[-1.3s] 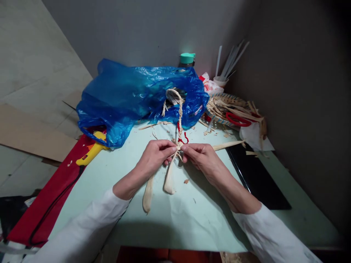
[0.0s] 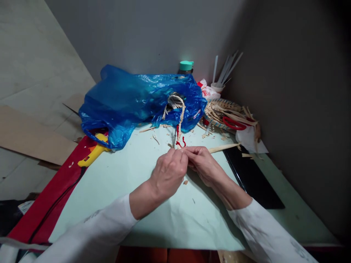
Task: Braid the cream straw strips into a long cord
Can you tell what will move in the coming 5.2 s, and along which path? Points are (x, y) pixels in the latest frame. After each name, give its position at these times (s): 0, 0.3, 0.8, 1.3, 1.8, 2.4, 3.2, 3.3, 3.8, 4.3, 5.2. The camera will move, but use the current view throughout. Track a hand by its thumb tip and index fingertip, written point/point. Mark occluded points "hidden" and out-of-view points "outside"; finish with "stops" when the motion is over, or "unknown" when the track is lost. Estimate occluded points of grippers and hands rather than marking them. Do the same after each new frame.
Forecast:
left hand: (180, 161)/(184, 161) (182, 152)/(180, 159) (184, 150)/(181, 158) (184, 152)/(182, 158) (180, 153)/(182, 160) (181, 152)/(181, 155) (180, 154)/(180, 153) (180, 153)/(179, 152) (178, 152)/(178, 153) (180, 151)/(183, 148) (173, 154)/(176, 159)
right hand: (179, 151)/(180, 160) (180, 151)/(181, 159) (178, 152)/(180, 162) (181, 154)/(185, 164) (181, 160)/(181, 166) (178, 158)/(184, 171) (186, 157)/(185, 161) (188, 155)/(187, 160) (185, 148)/(186, 160) (174, 152)/(171, 154) (177, 151)/(180, 161)

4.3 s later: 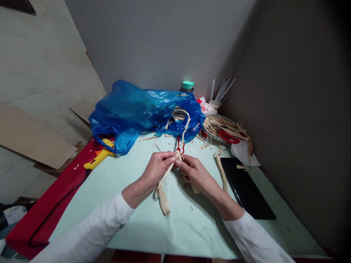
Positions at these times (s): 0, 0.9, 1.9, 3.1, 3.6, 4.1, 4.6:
left hand: (181, 159)/(183, 157) (175, 162)/(177, 166) (181, 162)/(179, 170) (180, 163)/(180, 166) (180, 161)/(179, 161) (174, 163)/(175, 167) (180, 167)/(178, 177)
right hand: (175, 159)/(172, 162) (178, 159)/(180, 168) (178, 160)/(181, 167) (176, 179)/(177, 183) (174, 160)/(175, 167) (178, 160)/(184, 173) (177, 161)/(179, 170)

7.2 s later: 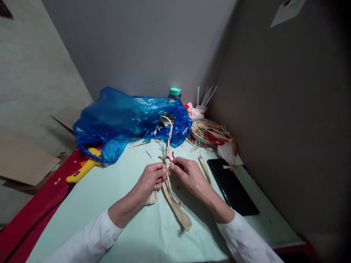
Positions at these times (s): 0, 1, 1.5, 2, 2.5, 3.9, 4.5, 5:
braided cream straw cord: (167, 159) (165, 156) (164, 158) (164, 157) (164, 157) (160, 154) stops
red-handled scissors: (212, 138) (212, 138) (208, 137) (210, 135) (215, 124) (169, 173) (170, 171) (170, 169)
left hand: (170, 170)/(169, 175) (169, 167)/(169, 171) (168, 167)/(167, 170) (168, 167)/(168, 170) (167, 167)/(167, 170) (161, 168)/(158, 163) (166, 165)/(161, 165) (166, 163)/(161, 168)
right hand: (172, 165)/(172, 172) (211, 134)/(208, 136) (213, 134)/(212, 136) (213, 137)/(210, 138) (212, 123)/(216, 120) (176, 180)/(173, 170) (177, 178)/(172, 172) (179, 177)/(174, 176)

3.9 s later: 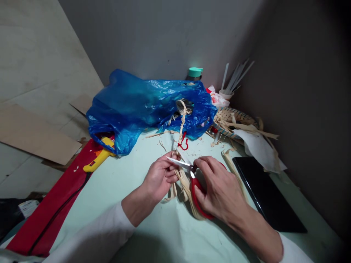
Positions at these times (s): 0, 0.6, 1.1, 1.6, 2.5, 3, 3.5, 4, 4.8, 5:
braided cream straw cord: (178, 148) (180, 148) (178, 146) (179, 148) (179, 152) (183, 151) (183, 155) (186, 158) stops
red-handled scissors: (193, 175) (192, 171) (192, 168) (194, 171) (239, 124) (238, 116) (256, 129) stops
left hand: (179, 165)/(175, 159) (186, 162)/(180, 162) (186, 160)/(179, 165) (187, 161)/(181, 164) (182, 157)/(186, 165) (183, 160)/(187, 166) (184, 164)/(185, 163) (186, 169)/(184, 166) (197, 197)/(197, 204) (185, 166)/(184, 176)
right hand: (197, 180)/(193, 168) (196, 177)/(191, 169) (198, 175)/(192, 173) (199, 174)/(193, 172) (242, 127)/(241, 121) (240, 120)/(237, 118) (183, 165)/(180, 165) (183, 171)/(187, 175) (187, 168)/(186, 176) (186, 166)/(187, 174)

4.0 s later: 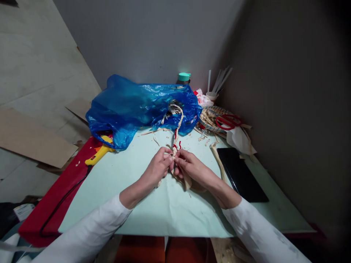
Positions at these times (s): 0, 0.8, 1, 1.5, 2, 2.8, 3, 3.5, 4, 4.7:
loose cream straw strip: (222, 169) (222, 169) (222, 169) (222, 169) (222, 169) (191, 165) (183, 154) (182, 136) (172, 155) (174, 160)
left hand: (175, 157)/(174, 155) (183, 179)/(183, 184) (174, 154)/(173, 162) (178, 158)/(175, 166) (177, 158)/(178, 161) (176, 161)/(177, 162) (177, 160)/(176, 163) (176, 159)/(176, 162) (173, 153)/(169, 160) (178, 161)/(175, 164)
right hand: (172, 158)/(176, 162) (175, 156)/(175, 163) (174, 154)/(176, 161) (178, 160)/(177, 168) (174, 176)/(169, 173) (203, 136)/(205, 137) (206, 134)/(210, 135) (219, 137)/(202, 147) (183, 169)/(181, 176) (178, 160)/(180, 163)

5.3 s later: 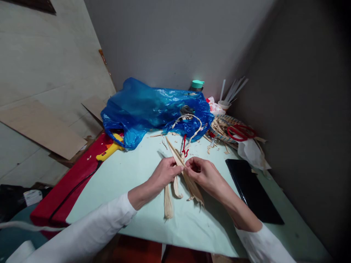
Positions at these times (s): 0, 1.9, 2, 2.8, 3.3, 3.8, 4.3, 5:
loose cream straw strip: (183, 166) hidden hidden (230, 146) (203, 176) (206, 179) (221, 172) (218, 198)
left hand: (186, 167)/(185, 170) (184, 169)/(184, 170) (184, 169)/(184, 170) (187, 163)/(187, 170) (185, 164)/(186, 167) (185, 163)/(184, 164) stops

